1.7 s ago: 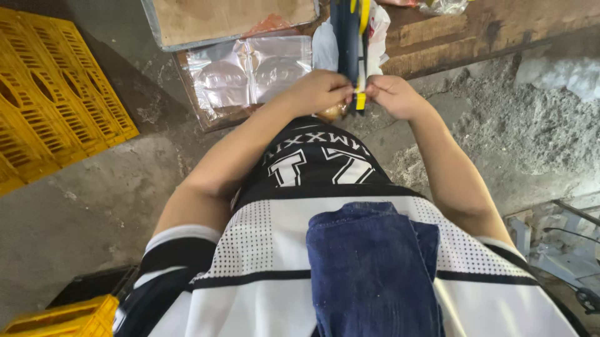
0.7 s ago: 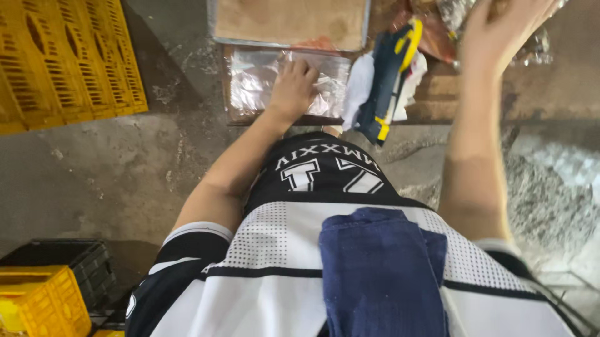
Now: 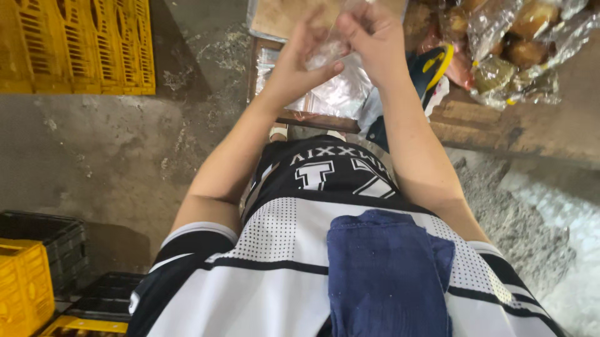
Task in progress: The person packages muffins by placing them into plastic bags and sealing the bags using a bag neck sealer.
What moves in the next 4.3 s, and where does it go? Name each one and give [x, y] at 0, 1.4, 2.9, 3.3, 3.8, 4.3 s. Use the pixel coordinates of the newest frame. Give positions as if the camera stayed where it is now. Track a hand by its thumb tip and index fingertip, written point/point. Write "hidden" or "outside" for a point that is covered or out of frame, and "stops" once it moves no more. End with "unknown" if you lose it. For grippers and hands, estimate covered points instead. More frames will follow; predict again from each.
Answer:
golden muffin: hidden outside [375, 88] [391, 106] [379, 121] [365, 138]
clear plastic bag: [330, 51] [259, 13] [340, 83] [377, 107] [389, 105] [356, 143]
left hand: [336, 61]/[327, 32] [241, 29]/[247, 13] [336, 94]/[370, 60] [370, 119]/[401, 88] [389, 108]/[387, 99] [380, 135]/[372, 133]
right hand: [342, 26]/[345, 25] outside [353, 116]/[346, 92] [378, 103]/[379, 92] [465, 77]/[453, 92] [387, 137]/[395, 134]

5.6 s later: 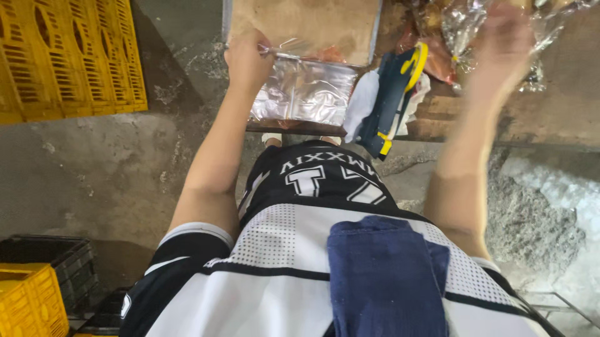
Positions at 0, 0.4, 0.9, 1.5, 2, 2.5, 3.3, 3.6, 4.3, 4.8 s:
clear plastic bag: [286, 51] [306, 55] [388, 23] [364, 49] [332, 58] [334, 59] [352, 38] [348, 52] [348, 44] [364, 81]
muffin with leaf liner: hidden hidden hidden hidden hidden hidden hidden hidden outside [369, 83]
left hand: [275, 52]/[262, 37] [306, 63]/[285, 16] [309, 91]/[298, 62] [321, 70]/[315, 44] [328, 58]/[312, 72] [295, 61]/[299, 54] [329, 57]/[323, 58] [319, 60]/[308, 61] [328, 62]/[336, 32] [348, 92]/[379, 42]
right hand: [485, 37]/[505, 11] [309, 49]/[314, 40] outside [413, 6]/[396, 14] [320, 84]/[337, 61] [355, 51]/[363, 50] [330, 72]/[340, 55] [367, 52]/[374, 51] outside [380, 104]/[373, 65]

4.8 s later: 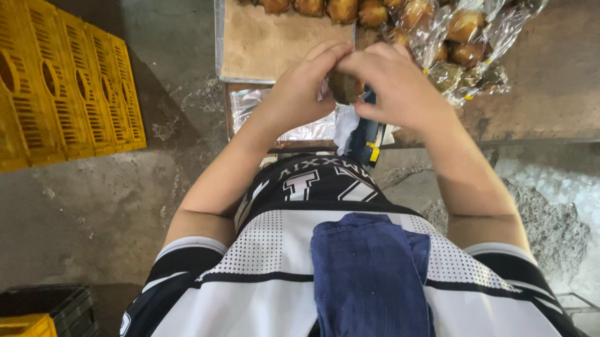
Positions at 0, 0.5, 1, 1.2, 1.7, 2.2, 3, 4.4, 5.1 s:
clear plastic bag: [339, 82] [319, 89] [334, 99] [362, 104] [345, 161] [353, 146] [530, 57] [552, 18] [552, 18]
muffin with leaf liner: [345, 84] [314, 81] [328, 114] [338, 130] [348, 160] [345, 149] [532, 57] [549, 27] [549, 27]
clear plastic bag: hidden hidden hidden hidden hidden hidden hidden [351, 69] [332, 59]
left hand: [327, 95]/[347, 45] [307, 93]/[328, 52] [344, 128]/[344, 98] [353, 113]/[349, 113] [370, 157]/[360, 160] [364, 142]/[360, 140] [449, 124]/[461, 110] [322, 71]/[313, 38] [333, 75]/[316, 58]
right hand: [358, 103]/[345, 67] [336, 109]/[338, 89] [347, 80]/[346, 87] [440, 54]/[446, 48] [379, 159]/[381, 157] [370, 146]/[365, 144] [508, 49]/[543, 33] [386, 45]/[377, 63] [335, 105]/[344, 79]

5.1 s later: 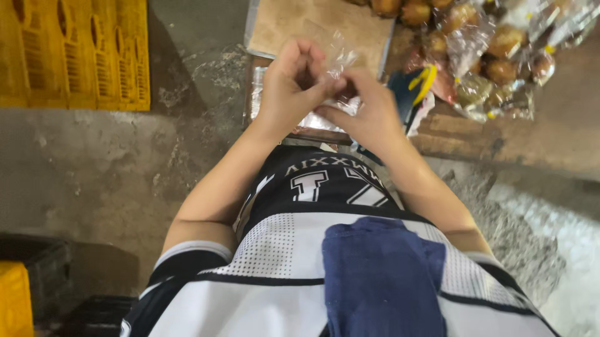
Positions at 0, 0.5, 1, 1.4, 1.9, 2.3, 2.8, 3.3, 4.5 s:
clear plastic bag: [336, 64] [320, 68] [309, 38] [340, 70] [345, 94] [342, 107] [319, 109] [372, 132] [388, 137]
muffin with leaf liner: hidden hidden hidden [361, 72] [348, 104] [342, 112] [329, 107] [343, 144] [358, 165]
left hand: [334, 81]/[320, 59] [294, 76]/[300, 63] [305, 45]/[316, 40] [347, 94]/[363, 37] [335, 130]/[367, 85] [343, 129]/[375, 94] [353, 119]/[365, 106] [374, 136]/[366, 138] [385, 151]/[393, 134]
right hand: [330, 110]/[343, 86] [366, 70]/[368, 65] unknown

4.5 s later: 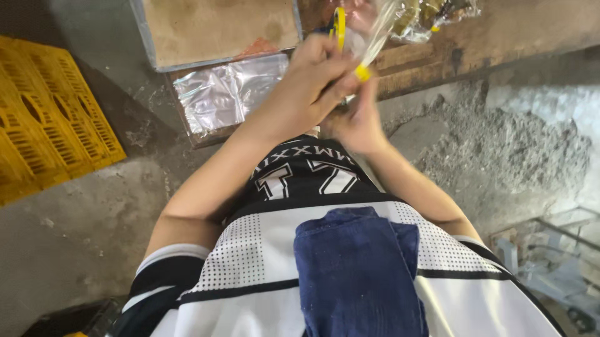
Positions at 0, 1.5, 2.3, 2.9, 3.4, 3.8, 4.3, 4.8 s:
clear plastic bag: [364, 71] outside stops
muffin with leaf liner: [339, 114] outside stops
clear plastic bag: hidden [240, 76] [235, 21] [241, 45] [226, 15] [214, 23] [220, 3] [257, 39]
muffin with leaf liner: hidden hidden hidden hidden hidden outside [242, 7] [264, 45]
left hand: [344, 90]/[347, 66] [241, 102]/[212, 66] [237, 59]/[236, 55] [244, 58]/[237, 66] [192, 43]/[177, 28] [190, 36]/[198, 24] [226, 28]/outside [249, 70]/outside
right hand: [333, 114]/[351, 69] [247, 43]/[246, 52] [246, 65]/[252, 45] [242, 62]/[256, 31] outside outside [251, 35]/outside [264, 81]/[264, 43]

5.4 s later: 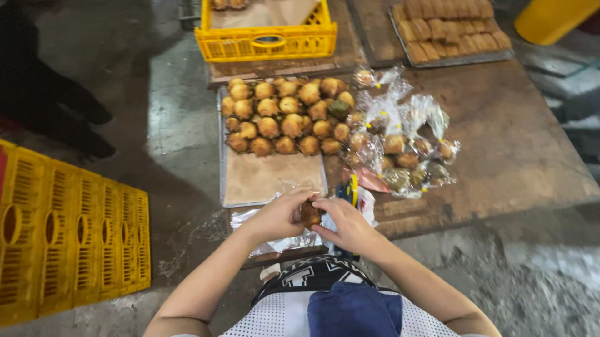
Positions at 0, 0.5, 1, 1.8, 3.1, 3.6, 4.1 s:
clear plastic bag: [305, 208] [300, 220] [307, 214] [327, 194] [326, 234] [392, 168] hidden
left hand: [302, 226]/[317, 194] [298, 231]/[308, 199] [299, 215]/[305, 200] [319, 197]/[318, 208] [317, 231]/[311, 232] [285, 199]/[286, 182] [262, 224]/[260, 219]
right hand: [314, 228]/[315, 202] [305, 227]/[308, 203] [306, 229]/[308, 200] [355, 187]/[357, 173] [342, 245]/[344, 236] [377, 167]/[390, 151] [379, 145]/[384, 128]

